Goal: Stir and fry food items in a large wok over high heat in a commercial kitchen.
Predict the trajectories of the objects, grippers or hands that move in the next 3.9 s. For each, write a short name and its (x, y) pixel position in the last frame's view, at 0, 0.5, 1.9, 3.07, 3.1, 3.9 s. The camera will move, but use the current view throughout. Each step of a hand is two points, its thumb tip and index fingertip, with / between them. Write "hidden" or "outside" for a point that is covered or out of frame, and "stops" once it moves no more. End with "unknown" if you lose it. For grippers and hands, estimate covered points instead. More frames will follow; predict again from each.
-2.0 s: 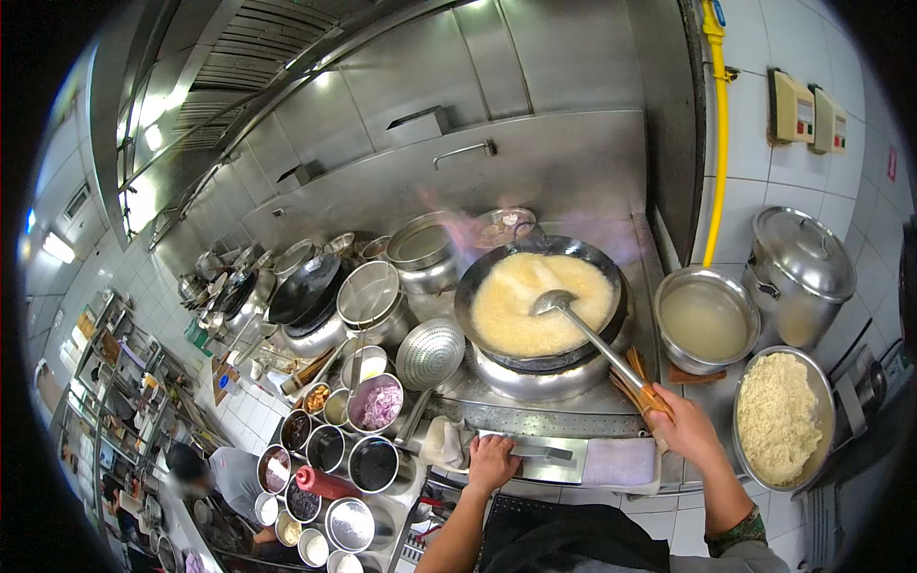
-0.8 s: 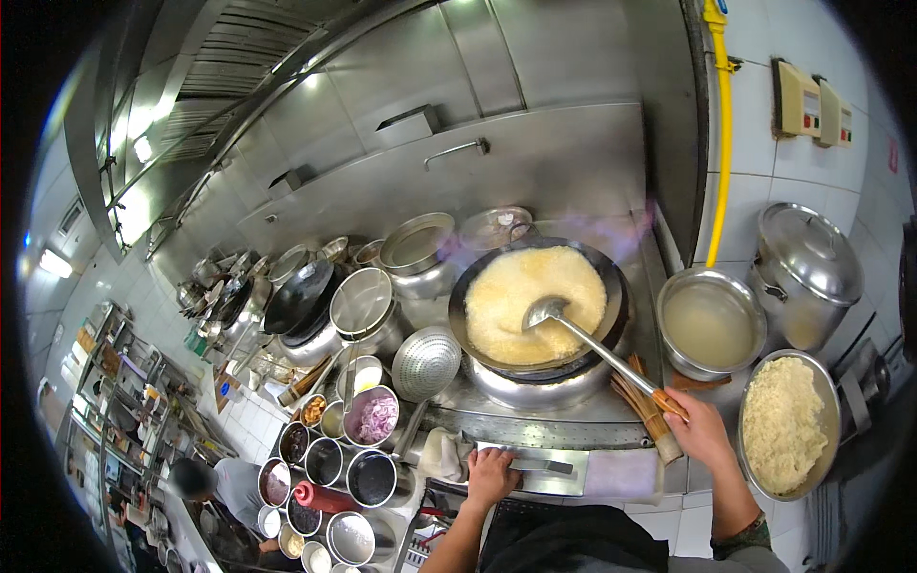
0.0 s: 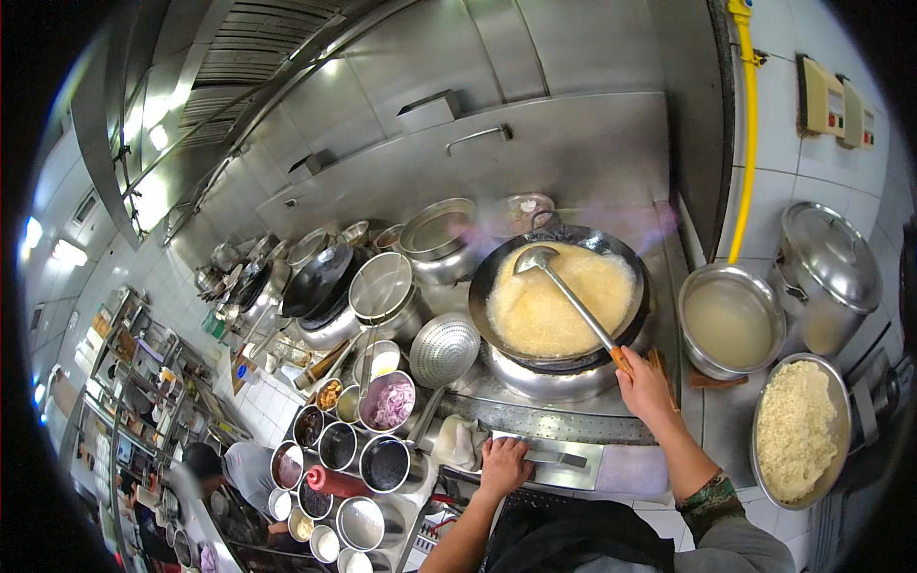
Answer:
long steel ladle with wooden handle: (569, 295) (582, 313) (650, 361) (577, 311) (576, 310) (584, 319)
right hand: (621, 372)/(626, 348) (636, 391)/(643, 364) (738, 440)/(741, 414) (627, 385)/(633, 362) (625, 382)/(631, 359) (631, 396)/(639, 371)

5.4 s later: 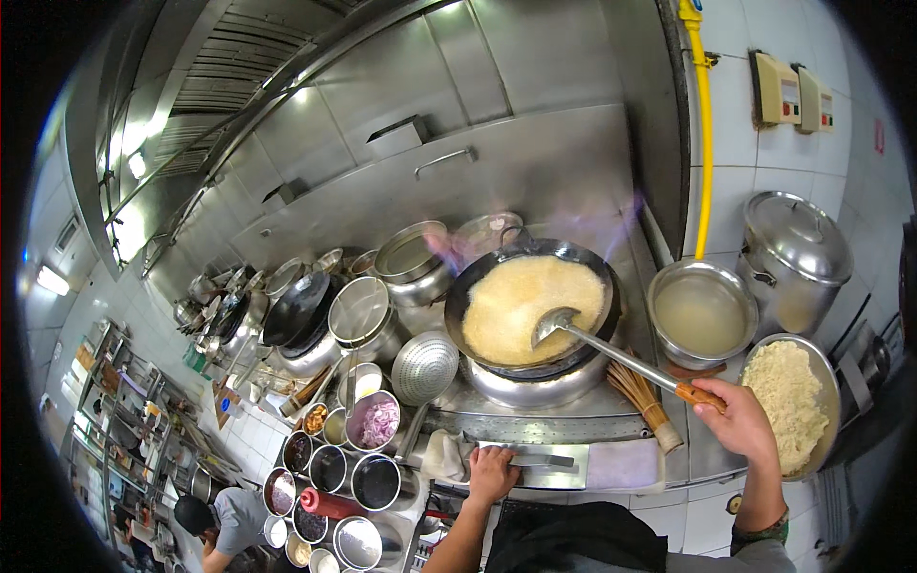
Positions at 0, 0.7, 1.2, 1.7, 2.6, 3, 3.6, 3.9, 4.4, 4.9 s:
long steel ladle with wooden handle: (612, 351) (567, 327) (541, 304) (556, 321) (615, 346) (627, 356) (591, 342) (569, 328) (541, 305) (551, 317)
right hand: (700, 408)/(699, 386) (631, 388)/(636, 368) (592, 367)/(596, 347) (607, 386)/(612, 364) (692, 408)/(693, 387) (717, 417)/(715, 397) (659, 402)/(662, 383) (633, 390)/(635, 371) (593, 374)/(598, 353) (607, 382)/(612, 360)

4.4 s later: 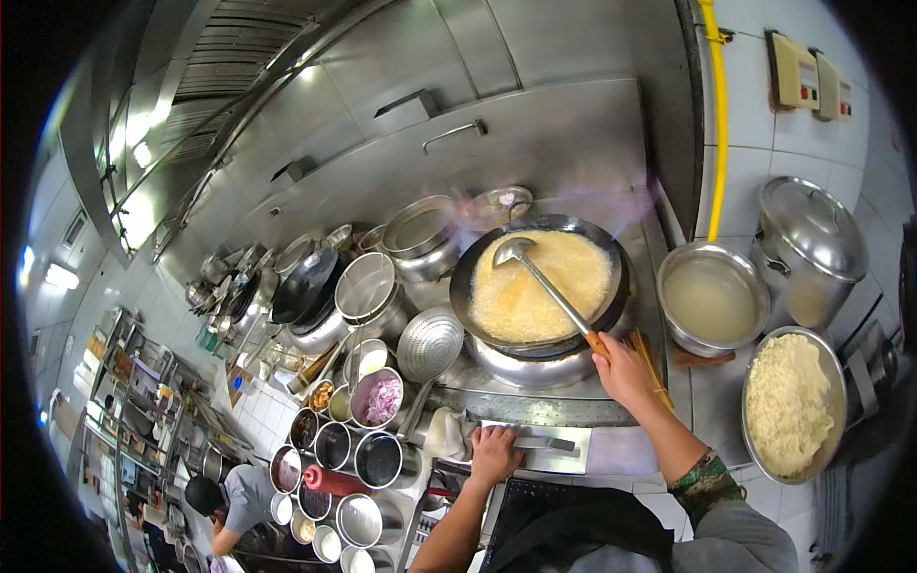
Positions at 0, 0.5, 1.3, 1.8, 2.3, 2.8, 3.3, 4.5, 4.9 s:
long steel ladle with wooden handle: (546, 284) (555, 296) (611, 327) (634, 338) (606, 324) (572, 302) (543, 278) (602, 326) (625, 333)
right hand: (597, 356)/(604, 334) (612, 365)/(617, 343) (692, 393)/(693, 370) (727, 407)/(726, 382) (689, 390)/(691, 366) (638, 371)/(641, 349) (597, 348)/(602, 328) (679, 400)/(682, 374) (721, 403)/(720, 380)

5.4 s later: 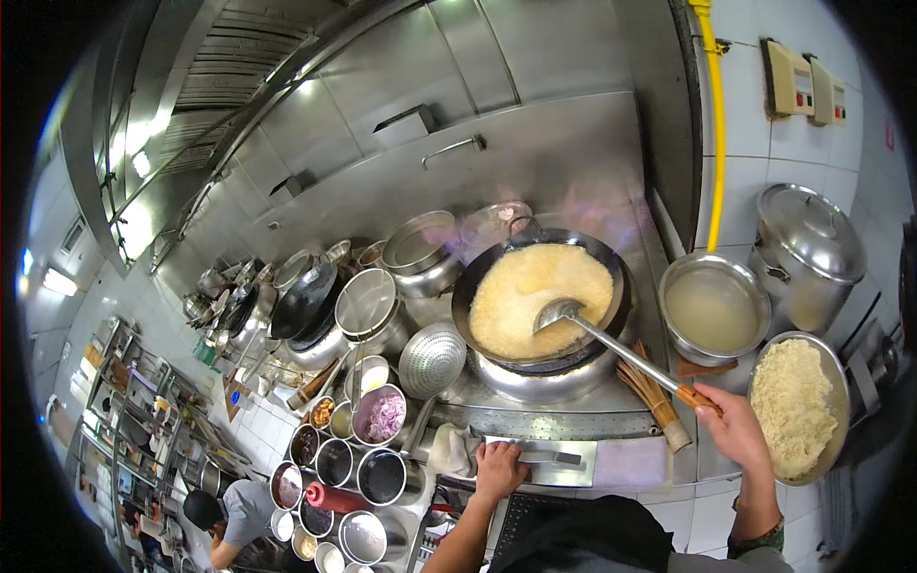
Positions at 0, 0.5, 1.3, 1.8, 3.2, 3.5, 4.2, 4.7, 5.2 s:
long steel ladle with wooden handle: (612, 342) (581, 323) (547, 295) (580, 316) (616, 349) (597, 338) (544, 301) (545, 295) (576, 320)
left hand: (525, 466)/(520, 449) (522, 467)/(518, 451) (524, 465)/(521, 450) (548, 524)/(548, 510) (578, 507)/(572, 490) (582, 507)/(577, 493) (577, 503)/(573, 489) (569, 505)/(566, 489) (570, 502)/(567, 487)
right hand: (701, 410)/(701, 389) (650, 394)/(652, 373) (604, 365)/(607, 342) (650, 388)/(652, 363) (717, 425)/(719, 398) (687, 409)/(689, 384) (614, 371)/(617, 347) (616, 364)/(617, 339) (654, 389)/(659, 363)

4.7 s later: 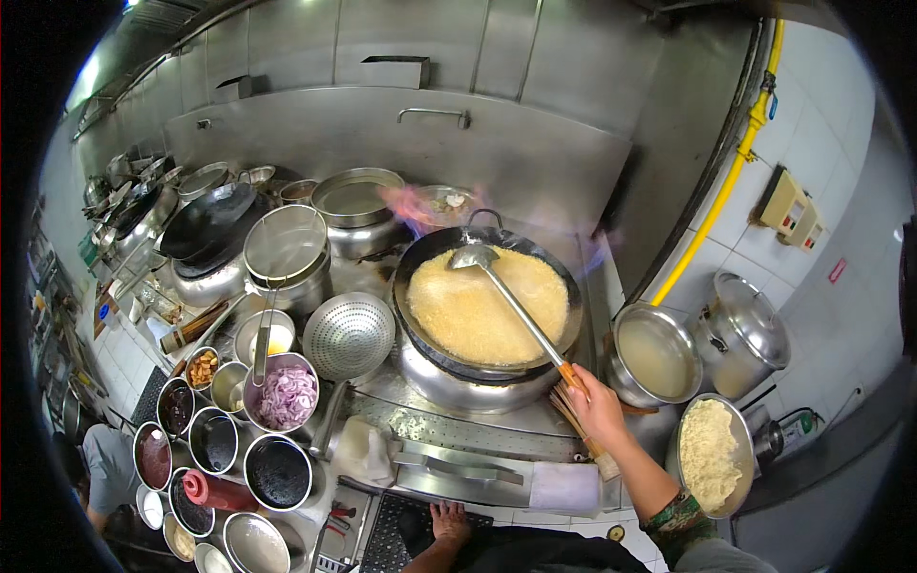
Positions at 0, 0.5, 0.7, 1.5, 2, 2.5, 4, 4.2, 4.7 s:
long steel ladle with wooden handle: (513, 301) (547, 336) (557, 345) (587, 364) (543, 332) (517, 304) (619, 388) (590, 383) (546, 342)
left hand: (465, 519)/(459, 502) (462, 515)/(458, 500) (452, 517)/(447, 501) (380, 535)/(371, 521) (363, 555)/(355, 541) (371, 562)/(365, 548) (381, 570)/(384, 560) outside/(386, 570) (398, 566)/(397, 557)
right hand: (574, 389)/(577, 365) (618, 420)/(621, 397) (640, 425)/(640, 403) (673, 439)/(670, 420) (612, 410)/(611, 392) (570, 387)/(572, 368) (686, 451)/(682, 432) (672, 460)/(669, 441) (615, 418)/(614, 400)

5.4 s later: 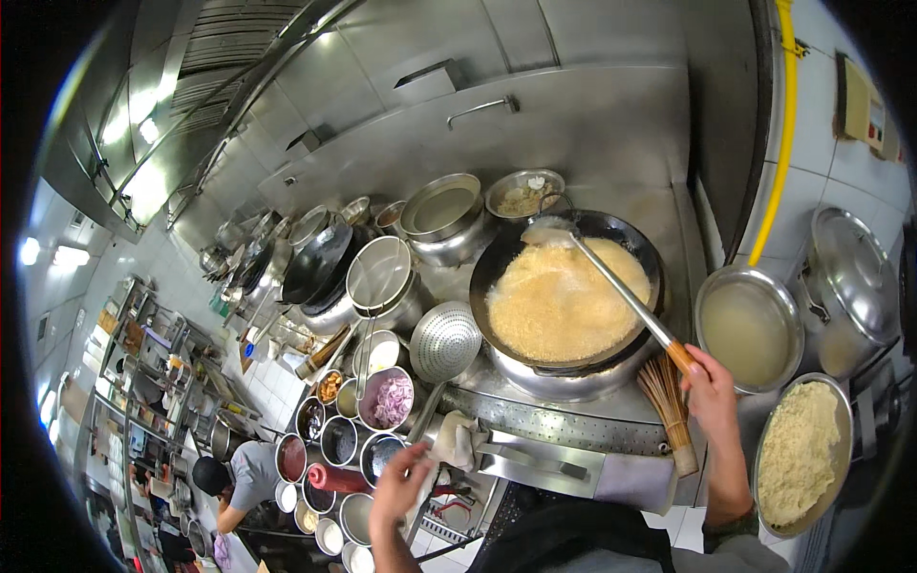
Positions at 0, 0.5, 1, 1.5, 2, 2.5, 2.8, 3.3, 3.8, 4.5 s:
long steel ladle with wooden handle: (610, 276) (575, 296) (715, 317) (726, 322) (577, 308) stops
fine mesh strainer with wire handle: (378, 278) (378, 278) (377, 275) (447, 205) (607, 165) (649, 192) (635, 238) (599, 299) (588, 283) (565, 240)
perforated steel skimmer: (444, 345) (444, 345) (444, 345) (444, 345) (444, 345) (445, 345) (451, 343) (446, 349) (441, 338) (508, 279)
left hand: (429, 466)/(424, 450) (366, 390)/(352, 380) (369, 368)/(380, 367) (415, 380)/(429, 373) (562, 428)/(575, 426) (422, 441)/(411, 427) (428, 442)/(417, 428) (433, 408)/(444, 411) (454, 426)/(456, 424) (509, 361)/(507, 365)
right hand: (692, 369)/(688, 349) (658, 422)/(669, 398) (750, 424)/(767, 396) (751, 420)/(764, 397) (617, 399)/(624, 367) (708, 325)/(715, 326) (700, 327)/(704, 330) (648, 407)/(642, 412) (632, 402)/(625, 407) (634, 386)/(629, 389)

